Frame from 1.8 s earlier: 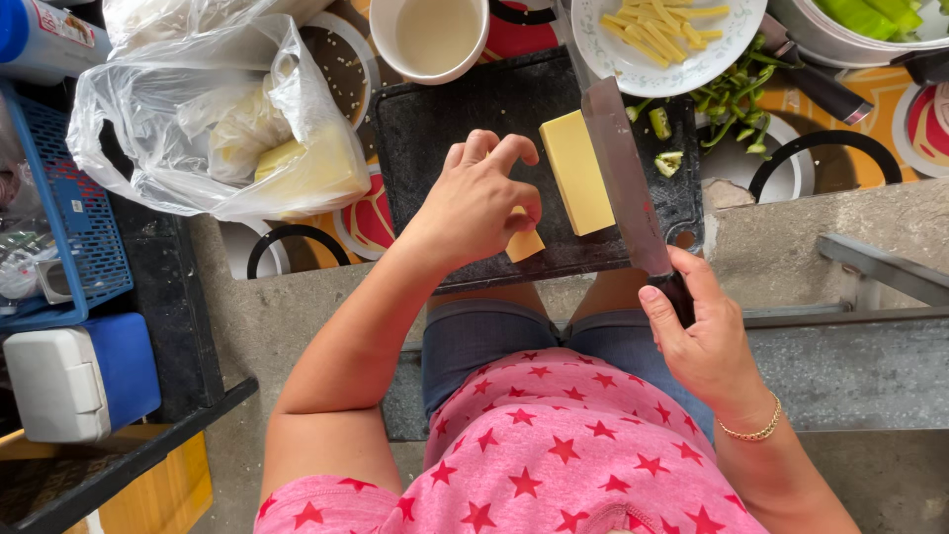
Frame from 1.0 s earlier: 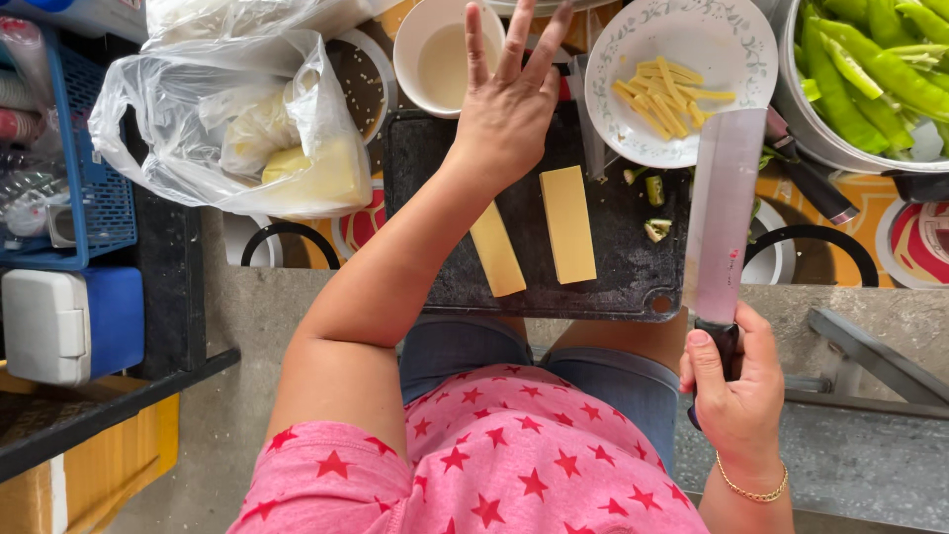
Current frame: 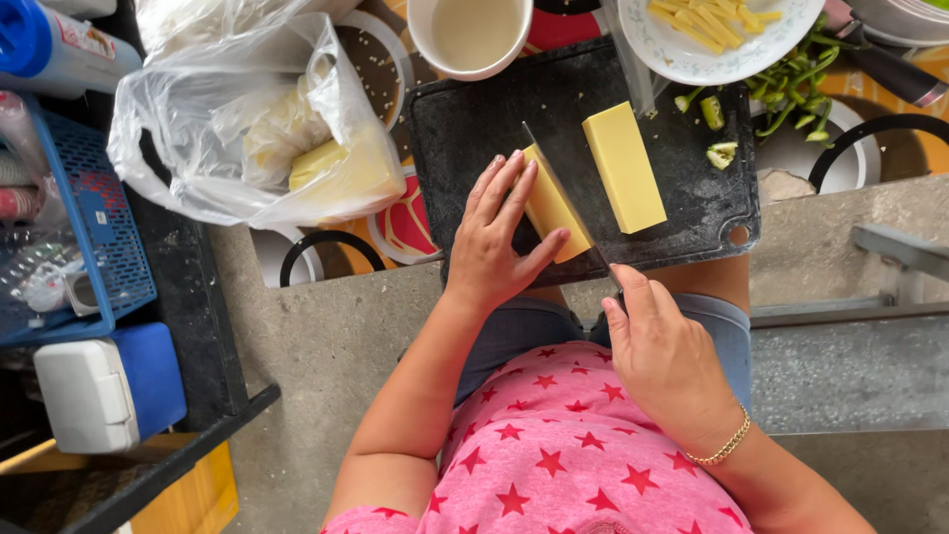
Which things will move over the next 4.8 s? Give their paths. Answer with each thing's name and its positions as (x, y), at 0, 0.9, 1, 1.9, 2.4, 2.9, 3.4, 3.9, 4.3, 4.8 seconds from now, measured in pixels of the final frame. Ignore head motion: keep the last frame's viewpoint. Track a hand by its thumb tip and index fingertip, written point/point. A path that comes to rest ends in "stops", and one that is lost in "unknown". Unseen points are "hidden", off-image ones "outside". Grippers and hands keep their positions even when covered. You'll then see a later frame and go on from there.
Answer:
left hand: (562, 230)/(530, 162) (566, 225)/(533, 158) (566, 225)/(533, 158) (565, 227)/(530, 158) (561, 228)/(527, 160) (557, 230)/(521, 161) (533, 188)/(551, 121) (528, 189)/(550, 126) (527, 189)/(551, 128) (589, 272)/(519, 140)
right hand: (606, 305)/(619, 265) (607, 296)/(615, 259) (606, 295)/(614, 258) (602, 293)/(608, 256) (595, 290)/(613, 275) stops

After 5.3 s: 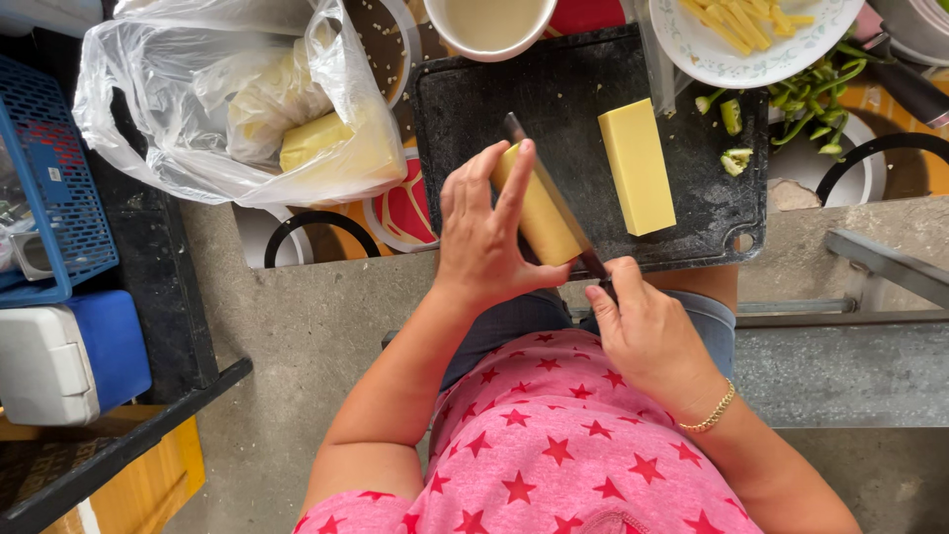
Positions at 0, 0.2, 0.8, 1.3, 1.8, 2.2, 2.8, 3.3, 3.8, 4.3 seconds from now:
large knife with dark blue handle: (572, 225) (559, 233) (623, 263) (617, 277) (688, 256) (648, 241) (603, 231) (602, 219) (598, 216) (594, 212)
narrow yellow cheese block: (538, 209) (519, 218) (479, 183) stops
thin yellow cheese slice: hidden hidden (581, 209) (571, 233) (588, 220) (571, 204) (580, 187) (583, 183) (580, 183) (575, 191)
left hand: (560, 264)/(523, 147) (547, 269)/(501, 157) (516, 186)/(527, 135) (538, 179)/(560, 153) (565, 181)/(587, 156) (549, 164)/(556, 125) (578, 211)/(558, 143) (581, 211)/(559, 141) (579, 211)/(556, 140) (576, 214)/(551, 144)
right hand: (591, 291)/(607, 270) (577, 294)/(592, 271) (673, 290)/(637, 303) (667, 311)/(619, 300) (717, 352)/(678, 297) (655, 314)/(663, 295) (613, 281)/(627, 257) (616, 279)/(629, 252) (613, 276)/(626, 253) (607, 273)/(625, 258)

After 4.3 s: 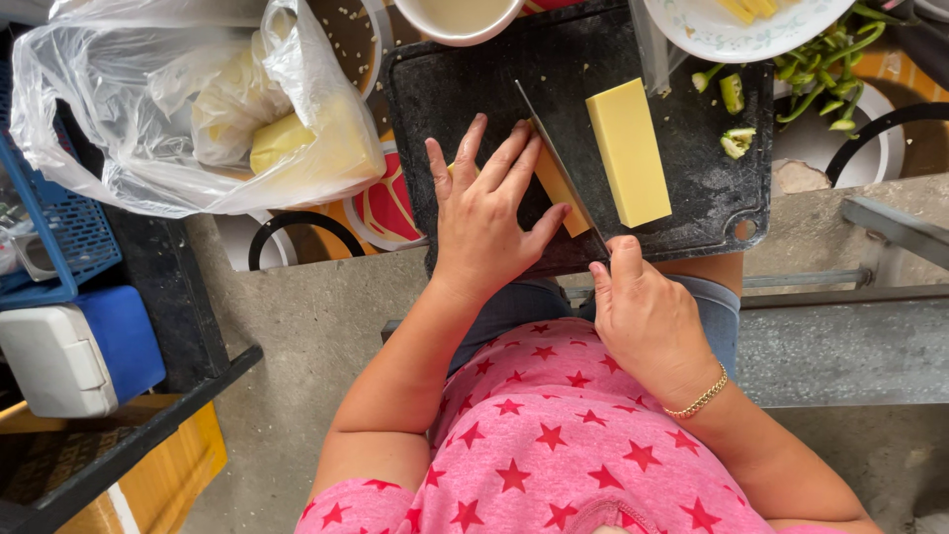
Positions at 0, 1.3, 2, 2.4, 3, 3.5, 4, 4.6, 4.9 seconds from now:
thin yellow cheese slice: (559, 184) (547, 187) (545, 189) stops
left hand: (562, 207)/(533, 136) (552, 214)/(525, 143) (555, 215)/(521, 144) (553, 219)/(520, 145) (553, 218)/(520, 143) (553, 216)/(515, 142) stops
right hand: (596, 267)/(614, 251) (585, 273)/(605, 254) (587, 274)/(610, 252) (582, 280)/(603, 259) (579, 272)/(603, 255) (585, 283)/(609, 262) (577, 281)/(601, 257) (574, 278)/(599, 256) (580, 271)/(605, 250)

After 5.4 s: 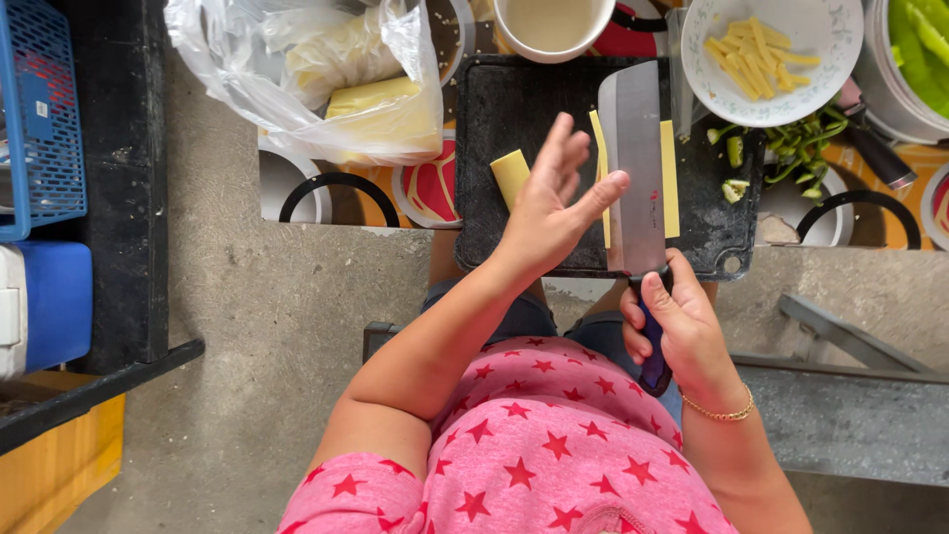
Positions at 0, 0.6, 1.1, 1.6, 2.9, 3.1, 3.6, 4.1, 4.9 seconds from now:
large knife with dark blue handle: (636, 220) (623, 237) (780, 253) (892, 309) (907, 261) (886, 259) (876, 210) (847, 232) (858, 226)
thin yellow cheese stick: (602, 178) (584, 177) (610, 169) (789, 66) hidden hidden hidden hidden hidden
bunch of yellow cheese sticks: hidden hidden (615, 212) (615, 212) (641, 204) (645, 210) (824, 212) outside outside
left hand: (616, 183)/(566, 118) (591, 165)/(597, 130) (620, 154)/(643, 125) (773, 48)/(803, 50) (574, 177)/(602, 154) (571, 180)/(578, 172) (626, 162)/(645, 150) (784, 56)/(808, 43) (779, 89)/(802, 78)
right hand: (653, 276)/(640, 271) (630, 273)/(619, 270) (736, 297)/(735, 278) (788, 320)/(788, 324) (794, 284)/(807, 285) (766, 280)/(784, 285) (746, 258)/(784, 241) (724, 263)/(742, 233) outside

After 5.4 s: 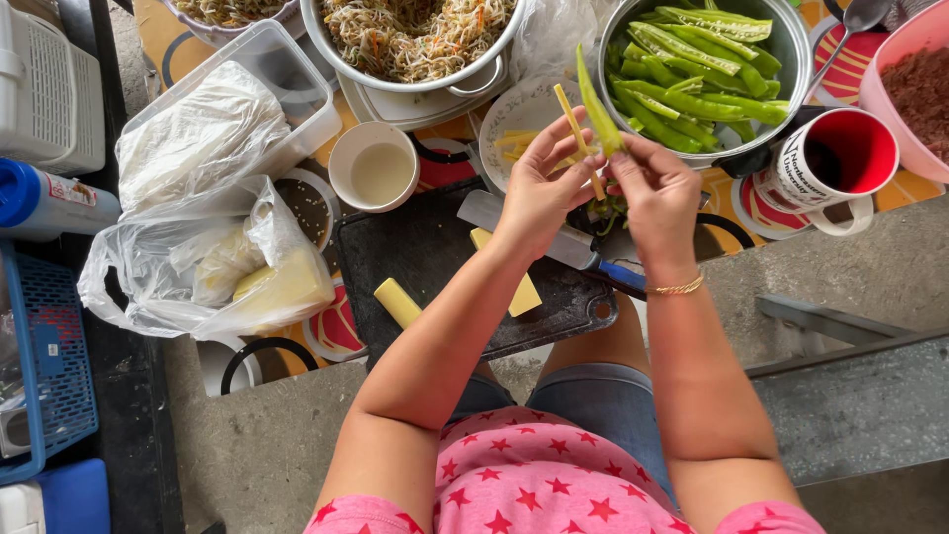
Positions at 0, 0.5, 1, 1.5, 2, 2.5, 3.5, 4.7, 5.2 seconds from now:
large knife with dark blue handle: (564, 246) (564, 246) (564, 246) (536, 239) (447, 259) (398, 289) (424, 281) (408, 290) (395, 296)
narrow yellow cheese block: (402, 307) (402, 307) (402, 307) (402, 307) (389, 300) (410, 289) (430, 292) (428, 300) (442, 319)
thin yellow cheese stick: (578, 139) (583, 142) (562, 111) (550, 107) hidden hidden hidden hidden hidden
long green chili pepper: (598, 110) (597, 126) (721, 44) hidden hidden hidden hidden hidden hidden
left hand: (595, 159)/(583, 112) (592, 164)/(588, 117) (524, 133)/(567, 105) (426, 277)/(421, 239) (451, 333)/(397, 272) (454, 322)/(409, 273) (458, 321)/(413, 273) (432, 313)/(396, 272) unknown
right hand: (617, 150)/(613, 133) (628, 159)/(618, 143) (746, 58)/(738, 34) (603, 268)/(595, 221) (568, 310)/(560, 267) (477, 358)/(476, 325) (479, 357)/(476, 321) (476, 354)/(489, 348) (476, 354)/(489, 348)

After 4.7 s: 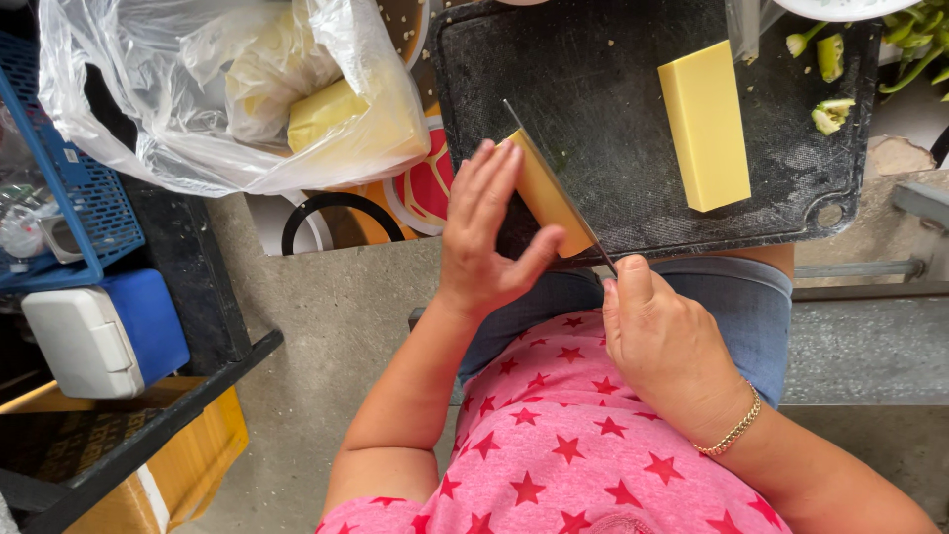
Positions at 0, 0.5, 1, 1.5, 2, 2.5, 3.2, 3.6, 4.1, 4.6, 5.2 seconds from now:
large knife with dark blue handle: (584, 224) (583, 223) (580, 219) (579, 218) (586, 230) (649, 226) (667, 259) (731, 233) (676, 210) (639, 211) (640, 199)
narrow yellow cheese block: (547, 196) (556, 221) (556, 221) (556, 221) (549, 216) (490, 272) stops
thin yellow cheese slice: hidden hidden hidden hidden hidden (585, 167) (615, 215) (624, 199) (606, 174) (613, 171) (615, 169)
right hand: (607, 288)/(626, 283) (606, 287)/(626, 282) (603, 280)/(623, 277) (603, 278)/(620, 270) (598, 290)/(617, 279) (670, 288)/(645, 262) (705, 315)/(663, 290) (732, 329)/(714, 289) (675, 295)/(698, 268) (646, 277)/(670, 248) (646, 269)/(669, 251)

